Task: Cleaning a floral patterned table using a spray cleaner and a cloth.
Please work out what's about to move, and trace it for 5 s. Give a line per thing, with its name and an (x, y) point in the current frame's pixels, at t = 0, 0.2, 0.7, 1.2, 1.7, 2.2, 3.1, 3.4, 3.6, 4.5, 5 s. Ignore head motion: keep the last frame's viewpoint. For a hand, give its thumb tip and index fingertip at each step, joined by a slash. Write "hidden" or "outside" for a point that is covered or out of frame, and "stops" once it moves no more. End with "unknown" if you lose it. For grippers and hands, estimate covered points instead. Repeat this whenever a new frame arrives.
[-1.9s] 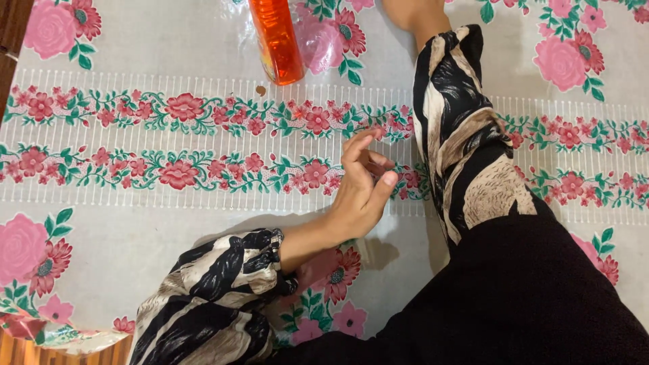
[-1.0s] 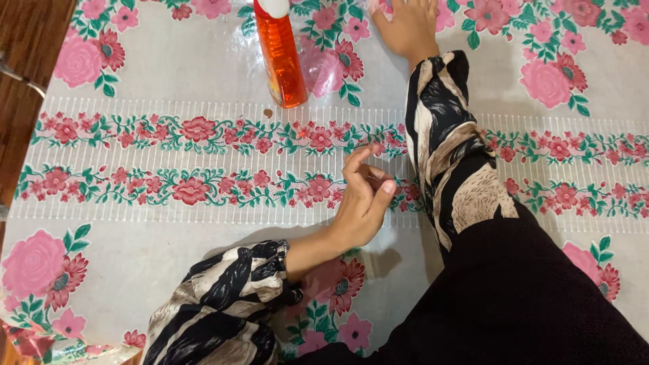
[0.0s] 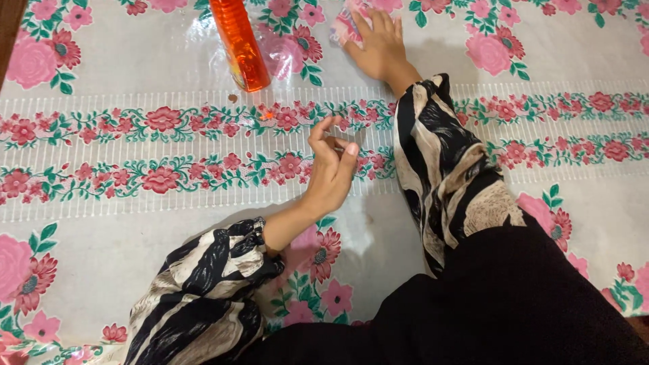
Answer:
pink and white cloth: (357, 26) (362, 45) (370, 109) (375, 174) (423, 170) (497, 155) (564, 164) (485, 160) (420, 174) (541, 101) (503, 95)
left hand: (353, 146)/(329, 118) (353, 146)/(328, 118) (354, 153)/(330, 123) (350, 155)/(328, 126) (351, 158)/(331, 129) (356, 159)/(336, 130) (360, 157)/(339, 129) (354, 160)/(332, 133) stops
right hand: (345, 43)/(356, 9) (349, 62)/(356, 28) (361, 132)/(366, 95) (369, 201)/(368, 160) (406, 190)/(419, 152) (479, 167)/(503, 142) (536, 169)/(574, 162) (462, 176)/(488, 151) (404, 196)/(416, 164) (514, 105)/(539, 90) (484, 96)/(509, 80)

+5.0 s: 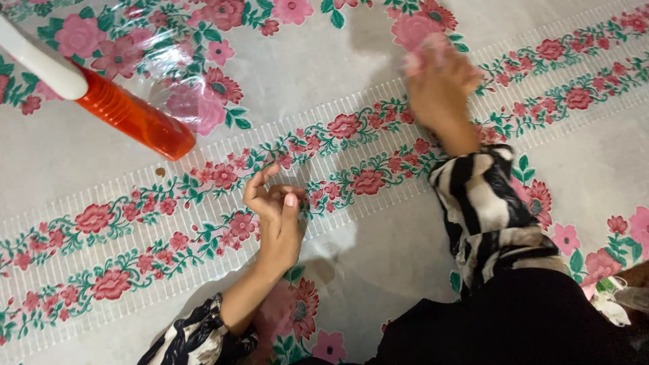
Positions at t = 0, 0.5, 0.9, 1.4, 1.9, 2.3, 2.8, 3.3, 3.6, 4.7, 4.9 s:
pink and white cloth: (431, 59) (276, 114) (359, 22) (331, 2) outside (253, 29) (305, 11) outside (276, 78) (471, 62) (415, 91)
left hand: (292, 196)/(263, 171) (287, 195)/(261, 171) (279, 187)/(252, 163) (279, 191)/(247, 168) (287, 193)/(258, 167) (288, 190)/(257, 165) (285, 187)/(256, 162) (286, 180)/(258, 156) (289, 175)/(266, 152) (283, 171)/(256, 147) (284, 170)/(257, 146)
right hand: (411, 66)/(432, 40) (277, 145)/(261, 114) (343, 40)/(340, 21) unknown

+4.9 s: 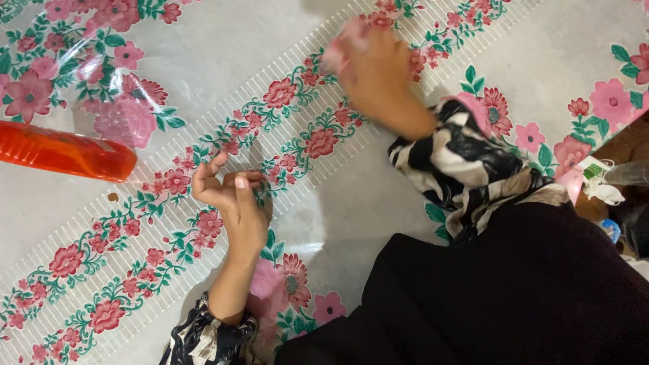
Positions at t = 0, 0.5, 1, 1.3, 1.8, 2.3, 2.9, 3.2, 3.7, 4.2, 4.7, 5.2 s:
pink and white cloth: (353, 48) (329, 120) (415, 62) (461, 31) (358, 176) (463, 96) (566, 69) (476, 118) (368, 187) (303, 253) (241, 235) (167, 141)
left hand: (241, 177)/(206, 162) (239, 173)/(206, 161) (239, 171)/(205, 161) (238, 172)/(204, 161) (237, 168)/(204, 159) (239, 170)/(204, 157) (243, 169)/(206, 158) (241, 168)/(202, 158) (215, 182)/(176, 178) (134, 214)/(106, 215) (132, 214)/(108, 210) (136, 210)/(113, 207)
right hand: (343, 69)/(342, 42) (323, 140)/(315, 120) (484, 23)/(492, 20) (452, 48)/(466, 24) (360, 194)/(355, 164) (444, 116)/(453, 89) (549, 84)/(578, 56) (459, 146)/(473, 108) (362, 221)/(352, 181) (323, 282)/(290, 257) (263, 258)/(226, 239) (183, 162)/(147, 135)

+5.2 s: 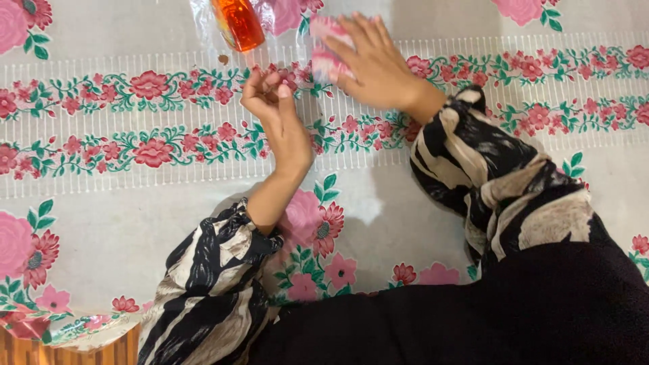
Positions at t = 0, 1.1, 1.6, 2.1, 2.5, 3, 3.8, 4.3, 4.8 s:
pink and white cloth: (337, 50) hidden hidden outside outside (342, 89) (362, 215) (194, 199) (188, 168)
left hand: (282, 88)/(260, 71) (291, 86)/(266, 65) (290, 85)/(266, 65) (289, 86)/(265, 67) (286, 90)/(261, 71) (321, 113)/(310, 93) (382, 243)/(378, 189) (242, 208)/(195, 169) (223, 149)/(177, 131)

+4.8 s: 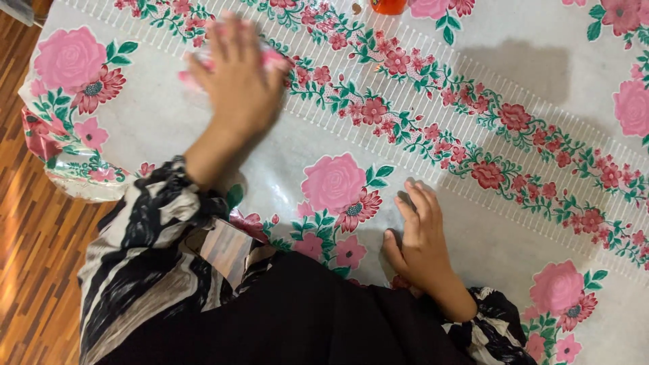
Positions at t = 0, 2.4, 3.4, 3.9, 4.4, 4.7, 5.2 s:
pink and white cloth: (235, 63) (234, 10) (231, 10) (226, 15) (303, 110) (375, 170) (458, 50)
orange spray cleaner bottle: (388, 5) (632, 113) (543, 262) (520, 301) (572, 294) (627, 271) outside
left hand: (278, 63)/(242, 20) (281, 19)/outside (273, 16)/outside (268, 19)/outside (323, 148)/(331, 97) (384, 215)/(411, 167) (460, 97)/(498, 41)
right hand: (389, 230)/(399, 198) (604, 92)/(594, 82) (440, 215)/(442, 199) (417, 254)/(429, 239) (471, 226)/(476, 209) (545, 213)/(540, 166) outside

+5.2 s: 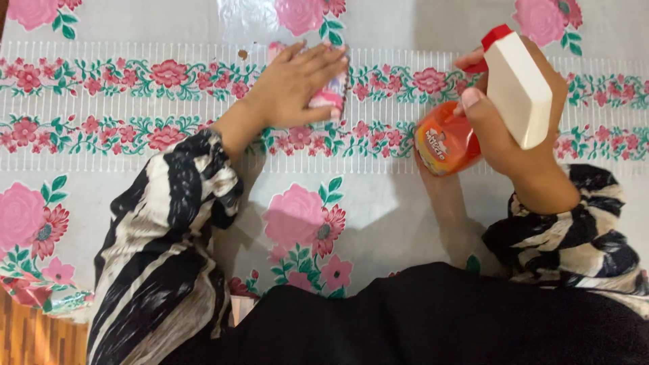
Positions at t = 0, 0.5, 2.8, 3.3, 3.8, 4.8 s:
pink and white cloth: (314, 79) outside outside (226, 7) (130, 42) (319, 78)
orange spray cleaner bottle: (469, 124) (479, 86) (487, 73) (493, 76) (479, 72) (479, 75)
left hand: (335, 114)/(344, 60) outside outside unknown
right hand: (472, 96)/(475, 53) (498, 53)/(507, 26) (513, 39)/(524, 13) (520, 42)/(531, 13) (502, 35)/(515, 12) (502, 37)/outside

